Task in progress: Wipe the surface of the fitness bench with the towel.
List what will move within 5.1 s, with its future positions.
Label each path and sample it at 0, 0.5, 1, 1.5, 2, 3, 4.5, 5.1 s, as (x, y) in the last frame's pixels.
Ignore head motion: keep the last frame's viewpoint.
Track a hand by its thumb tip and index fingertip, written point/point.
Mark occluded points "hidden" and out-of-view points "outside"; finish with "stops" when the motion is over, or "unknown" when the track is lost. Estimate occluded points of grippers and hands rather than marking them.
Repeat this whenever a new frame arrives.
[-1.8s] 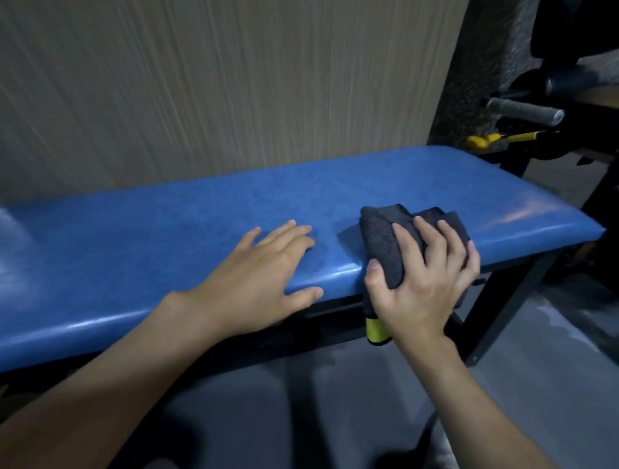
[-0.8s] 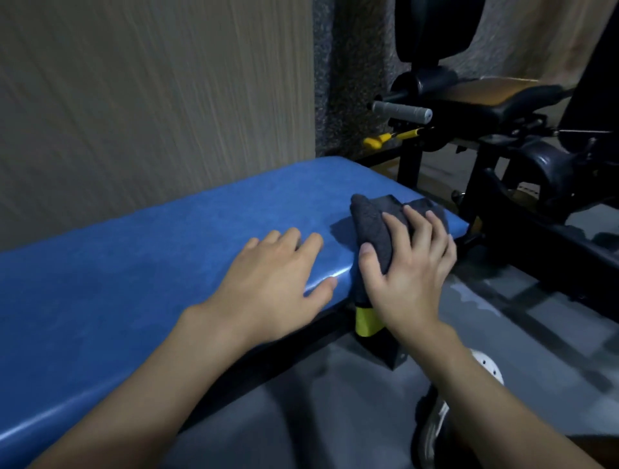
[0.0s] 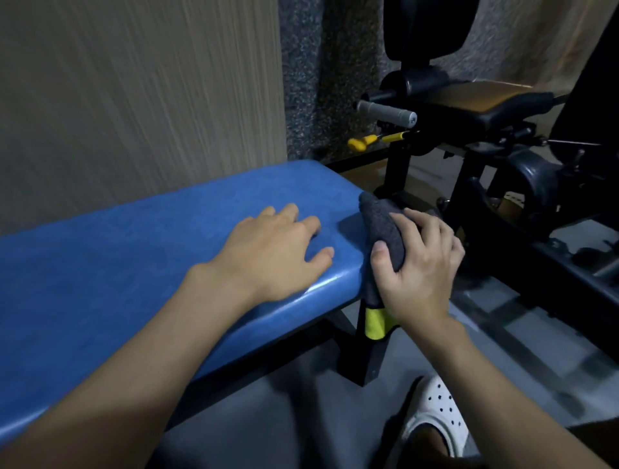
dark gray and yellow towel: (389, 253) (401, 250) (390, 229) (336, 193) (322, 181) (291, 186) (250, 182) (194, 196)
left hand: (330, 245)/(314, 229) (334, 246)/(315, 232) (329, 195)/(312, 185) (313, 200)/(292, 184) (295, 197)/(269, 179) (233, 176)/(237, 156) (283, 172)/(257, 161) (218, 185)/(194, 174)
right hand: (378, 240)/(389, 219) (372, 240)/(401, 206) (350, 206)/(366, 182) (305, 174)/(321, 159) (294, 163)/(306, 152) (257, 170)/(249, 157) (294, 194)/(297, 164) (254, 205)/(259, 168)

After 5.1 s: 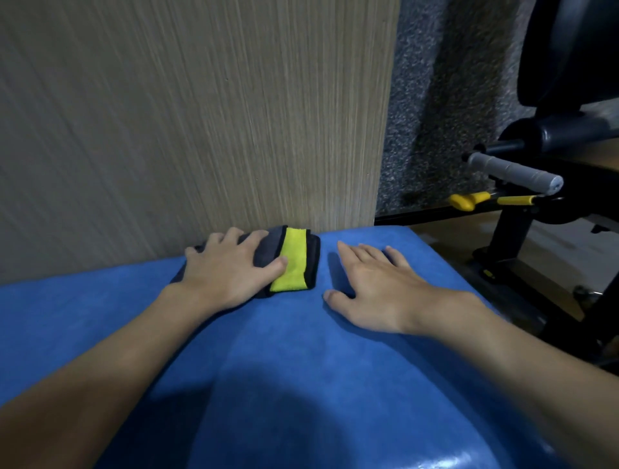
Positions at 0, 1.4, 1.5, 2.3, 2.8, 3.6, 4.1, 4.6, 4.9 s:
dark gray and yellow towel: (259, 261) (145, 277) (125, 281) (61, 295) (33, 298) outside outside outside outside
left hand: (287, 256)/(266, 231) (168, 273)/(165, 246) (146, 277)/(145, 250) (91, 287)/(97, 257) (45, 292)/(61, 261) outside outside outside outside
right hand: (323, 289)/(338, 239) (159, 321)/(209, 258) (136, 330)/(187, 265) (79, 334)/(130, 268) (28, 338)/(67, 270) outside outside outside outside

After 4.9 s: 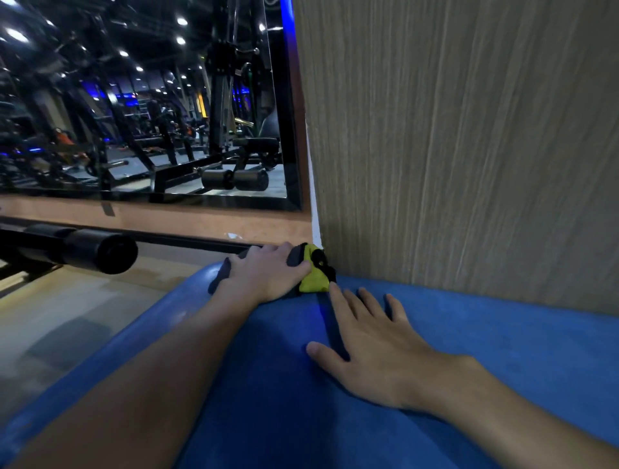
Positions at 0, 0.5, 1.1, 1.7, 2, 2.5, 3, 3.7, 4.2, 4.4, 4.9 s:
dark gray and yellow towel: (280, 269) (261, 266) (232, 267) (203, 279) (157, 320) (142, 325) (96, 468) (119, 413) (97, 465) outside outside
left hand: (311, 262)/(295, 247) (286, 255)/(271, 250) (253, 259)/(231, 246) (222, 269)/(205, 260) (167, 316)/(155, 291) (150, 320)/(141, 299) (133, 444)/(109, 397) (30, 370)/(57, 341) outside outside unknown
right hand: (308, 343)/(330, 278) (274, 341)/(292, 283) (226, 373)/(241, 324) (224, 372)/(238, 317) (198, 377)/(214, 340) (165, 395)/(192, 348) (126, 453)/(132, 423) (136, 381)/(147, 367) outside/(72, 442) outside/(94, 458) unknown

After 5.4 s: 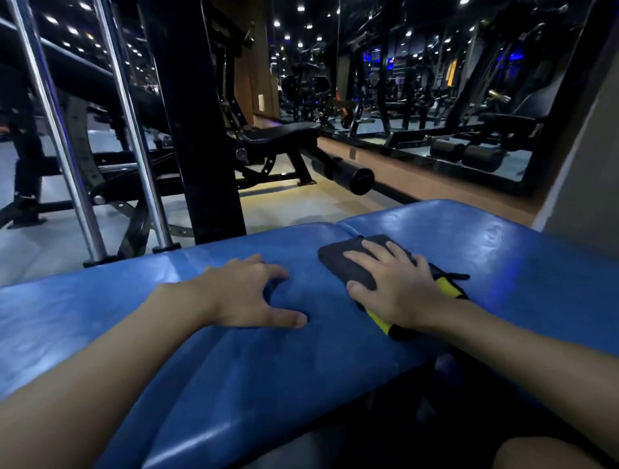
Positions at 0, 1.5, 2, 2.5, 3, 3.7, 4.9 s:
dark gray and yellow towel: (387, 282) (341, 248) (345, 260) (376, 302) (318, 234) (361, 314) (339, 320)
left hand: (309, 320)/(291, 277) (304, 322)/(285, 273) (303, 320)/(285, 273) (293, 318)/(272, 277) (287, 319)/(271, 273) (275, 328)/(258, 283) (264, 320)/(246, 281)
right hand: (348, 279)/(345, 248) (308, 245)/(312, 225) (316, 261)/(317, 234) (333, 299)/(335, 263) (288, 233)/(295, 215) (321, 324)/(323, 273) (301, 330)/(304, 280)

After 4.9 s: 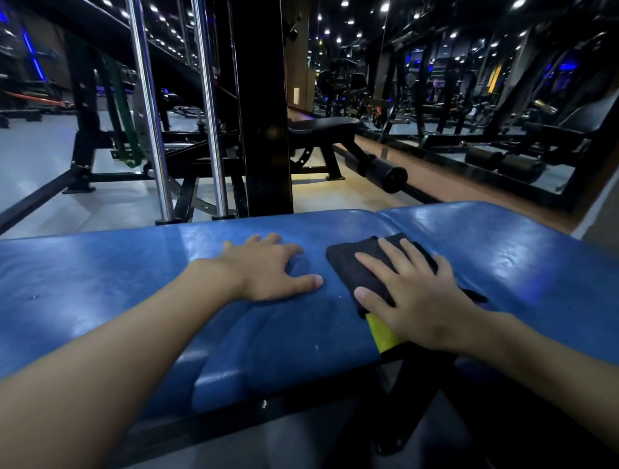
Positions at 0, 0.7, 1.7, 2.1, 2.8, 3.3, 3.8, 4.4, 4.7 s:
dark gray and yellow towel: (389, 286) (338, 220) (330, 228) (333, 237) (339, 262) (316, 233) (340, 297) (299, 227) (303, 245)
left hand: (323, 278)/(302, 249) (316, 293)/(289, 266) (297, 293)/(274, 264) (296, 293)/(276, 260) (279, 292)/(265, 259) (276, 291)/(263, 256) (261, 277)/(249, 246) (248, 293)/(237, 264) (244, 289)/(233, 265)
right hand: (357, 289)/(357, 251) (310, 219)/(314, 204) (298, 227)/(302, 210) (303, 237)/(304, 217) (303, 257)/(302, 232) (286, 231)/(289, 212) (308, 306)/(306, 261) (266, 223)/(274, 207) (272, 242)/(278, 223)

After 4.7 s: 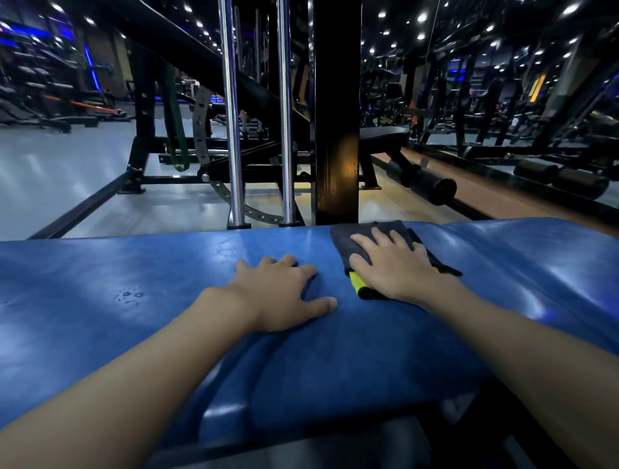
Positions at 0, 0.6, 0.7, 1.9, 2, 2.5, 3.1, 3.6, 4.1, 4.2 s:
dark gray and yellow towel: (382, 257) (418, 311) (400, 289) (392, 318) (383, 301) (355, 238) (368, 324) (337, 238) (348, 320) (347, 330)
left hand: (336, 301)/(315, 274) (342, 327)/(317, 280) (341, 327)/(317, 282) (280, 326)/(277, 279) (281, 326)/(278, 279) (277, 326)/(281, 278) (276, 315)/(273, 271) (270, 319)/(273, 272) stops
right hand: (353, 253)/(353, 234) (368, 303)/(365, 266) (359, 284)/(358, 253) (352, 317)/(354, 273) (344, 294)/(347, 262) (326, 233)/(332, 220) (331, 332)/(340, 281) (308, 232)/(311, 216) (310, 333)/(319, 284) (319, 334)/(321, 293)

